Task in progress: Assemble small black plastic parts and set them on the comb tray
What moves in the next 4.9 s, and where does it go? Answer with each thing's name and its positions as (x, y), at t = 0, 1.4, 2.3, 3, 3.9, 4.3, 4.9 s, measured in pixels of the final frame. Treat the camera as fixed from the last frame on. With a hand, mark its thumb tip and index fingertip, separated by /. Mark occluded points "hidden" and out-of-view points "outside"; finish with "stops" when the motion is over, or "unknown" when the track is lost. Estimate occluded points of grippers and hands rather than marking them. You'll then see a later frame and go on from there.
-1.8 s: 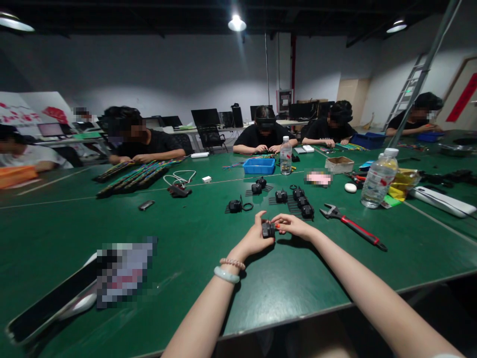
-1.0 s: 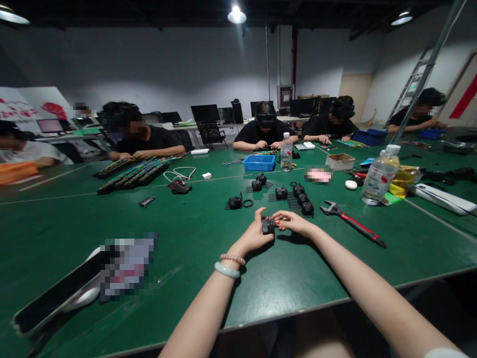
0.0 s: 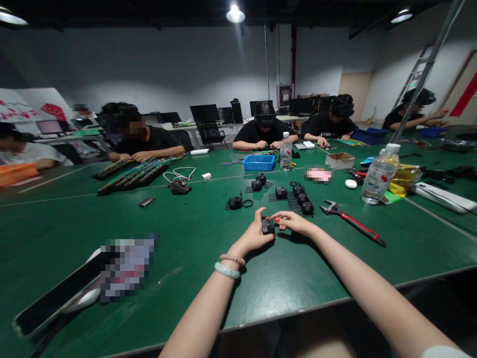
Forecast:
right hand: (275, 223)/(271, 221) (274, 233)/(270, 220) stops

